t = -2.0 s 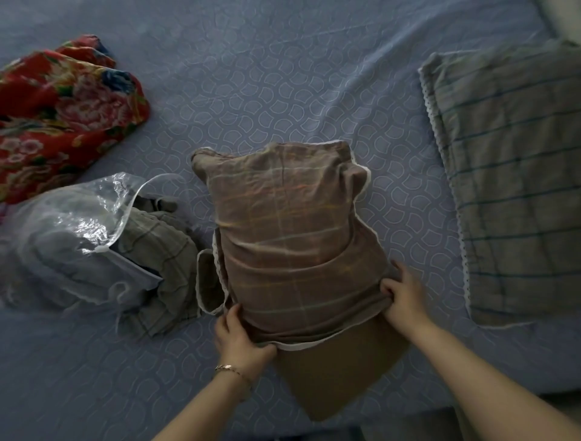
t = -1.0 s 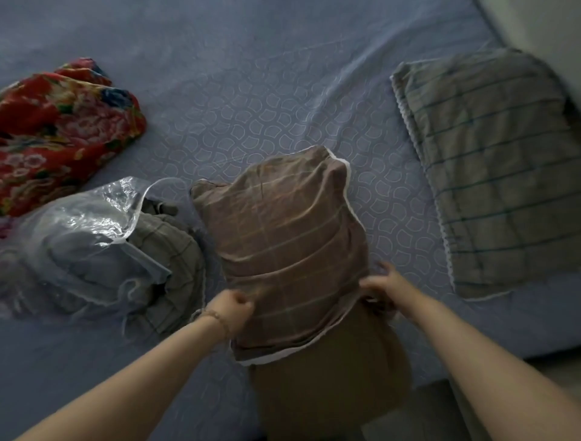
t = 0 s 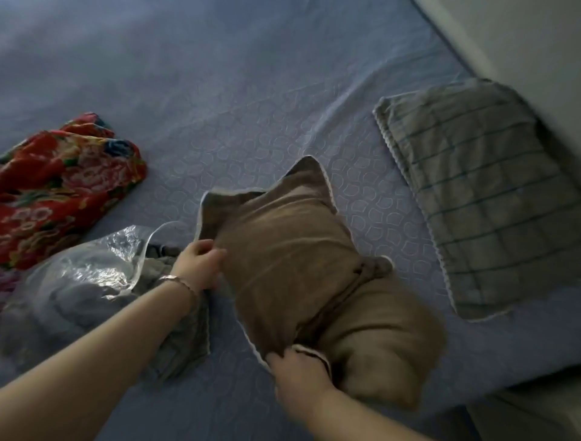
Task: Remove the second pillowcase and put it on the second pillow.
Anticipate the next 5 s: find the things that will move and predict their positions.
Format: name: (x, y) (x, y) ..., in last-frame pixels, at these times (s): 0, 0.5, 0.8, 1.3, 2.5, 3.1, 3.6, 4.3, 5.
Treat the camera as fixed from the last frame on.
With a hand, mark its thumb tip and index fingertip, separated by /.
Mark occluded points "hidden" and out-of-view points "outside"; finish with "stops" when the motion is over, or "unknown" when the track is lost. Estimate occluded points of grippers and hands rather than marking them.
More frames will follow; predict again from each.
brown plaid pillowcase: (281, 259) (268, 270) (270, 271) (278, 276) (301, 308) (318, 311) (341, 103) (309, 194) (317, 220)
tan pillow: (377, 336) (350, 358) (349, 355) (347, 374) hidden hidden (464, 196) (333, 299) (332, 324)
left hand: (223, 250)/(221, 243) (237, 259)/(233, 265) (286, 306)/(279, 310) (250, 320)/(252, 323) (374, 433)/(368, 433) (309, 270)/(298, 263) (268, 159)/(266, 145) (304, 263)/(303, 254) (288, 317)/(261, 329)
right hand: (280, 363)/(274, 348) (296, 250)/(300, 239) (338, 268)/(342, 271) (343, 342)/(336, 300) (448, 413)/(433, 409) (382, 350)/(378, 333) (383, 269)/(392, 244) (364, 262)/(366, 245) (374, 309)/(385, 302)

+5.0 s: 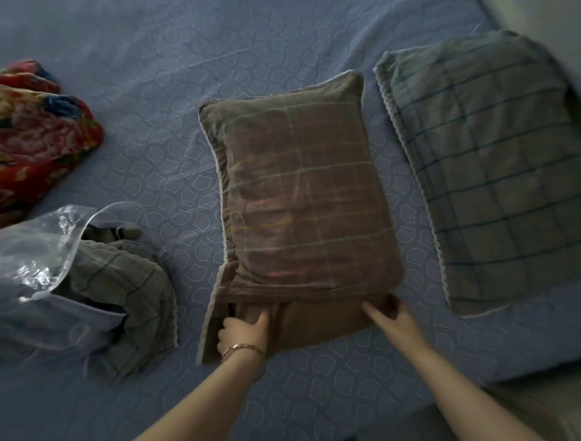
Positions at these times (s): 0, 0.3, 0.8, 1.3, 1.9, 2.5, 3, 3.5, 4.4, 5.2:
brown plaid pillowcase: (301, 200) (296, 190) (290, 186) (278, 202) (287, 214) (288, 215) (303, 212) (308, 218) (299, 224) (295, 222)
tan pillow: (313, 320) (318, 289) (316, 266) (292, 277) (292, 307) (288, 318) (374, 310) (353, 306) hidden (306, 294)
left hand: (264, 311)/(234, 322) (292, 283)/(294, 282) (274, 303)/(270, 280) (254, 391)/(260, 377) (213, 366)/(224, 353) (241, 347)/(222, 360) (361, 300)/(358, 294) (343, 318)/(318, 313) (230, 285)/(231, 297) (225, 294)/(225, 289)
right hand: (361, 306)/(374, 295) (271, 325)/(337, 283) (323, 239)/(351, 229) (297, 241)/(333, 225) (314, 324)/(312, 319) (318, 384)/(337, 361) (400, 362)/(403, 357) (379, 302)/(392, 308) (222, 309)/(239, 296) (226, 293)/(225, 288)

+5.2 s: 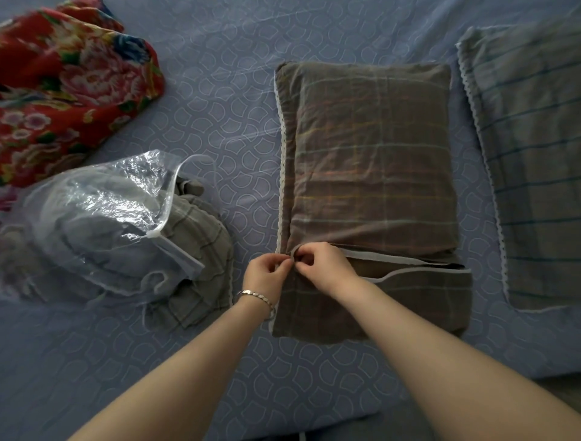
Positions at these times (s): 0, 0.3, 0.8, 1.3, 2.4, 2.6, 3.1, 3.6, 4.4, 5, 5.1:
brown plaid pillowcase: (372, 195) (376, 196) (385, 198) (421, 194) hidden hidden outside outside outside outside outside
left hand: (290, 260)/(289, 256) (300, 271)/(298, 265) (282, 272)/(286, 265) (406, 279)/(408, 269) (524, 66)/outside unknown
right hand: (294, 259)/(290, 254) (296, 266)/(297, 263) (322, 272)/(321, 274) (431, 276)/(450, 279) unknown

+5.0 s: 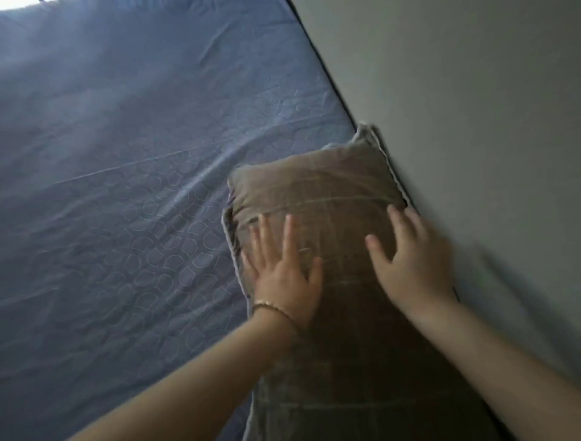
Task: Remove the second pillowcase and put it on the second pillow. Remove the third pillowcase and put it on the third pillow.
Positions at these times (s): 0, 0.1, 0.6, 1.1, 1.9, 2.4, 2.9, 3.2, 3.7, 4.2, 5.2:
brown plaid pillowcase: (350, 300) (347, 286) (362, 340) outside hidden hidden hidden hidden hidden hidden hidden
left hand: (317, 251)/(283, 209) (351, 290)/(331, 245) (344, 379)/(301, 328) outside outside outside unknown
right hand: (373, 232)/(396, 202) (345, 276)/(363, 241) (388, 348)/(404, 313) (215, 400)/(223, 384) outside outside unknown

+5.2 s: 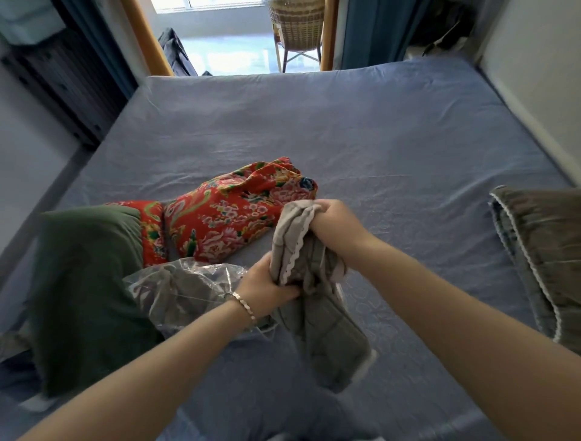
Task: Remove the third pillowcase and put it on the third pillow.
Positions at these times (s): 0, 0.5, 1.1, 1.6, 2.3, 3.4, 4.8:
gray checked pillowcase: (313, 286) (303, 276) (289, 268) (307, 318) (315, 283) (240, 272) (288, 292)
red floral pillow: (238, 207) (238, 207) (238, 207) (238, 207) (238, 207) (238, 207) (316, 241)
left hand: (307, 293)/(297, 258) (296, 220)/(302, 234) (260, 267)/(231, 259) (288, 287)/(292, 281) (251, 264)/(282, 256) (202, 239)/(211, 231) (296, 263)/(297, 241)
right hand: (304, 215)/(302, 226) (316, 219)/(362, 212) (318, 283)/(312, 293) (322, 351)/(302, 335) (361, 238)/(349, 231) (275, 277)/(275, 276) (325, 267)/(328, 264)

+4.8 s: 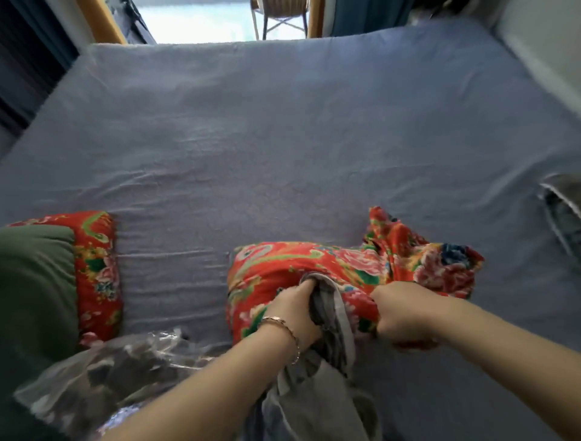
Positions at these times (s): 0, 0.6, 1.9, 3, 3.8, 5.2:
gray checked pillowcase: (318, 377) outside (329, 310) (301, 366) (323, 382) (405, 273)
red floral pillow: (354, 282) (427, 364) outside (442, 399) (477, 414) (478, 372)
left hand: (323, 320)/(319, 278) (329, 349)/(332, 335) (319, 243)/(311, 200) (316, 349)/(316, 350) (353, 326)/(343, 326) (322, 333)/(337, 327)
right hand: (376, 328)/(375, 318) (413, 341)/(395, 292) (560, 334)/(569, 317) (403, 395)/(375, 340) (438, 439)/(399, 400) (490, 354)/(488, 300)

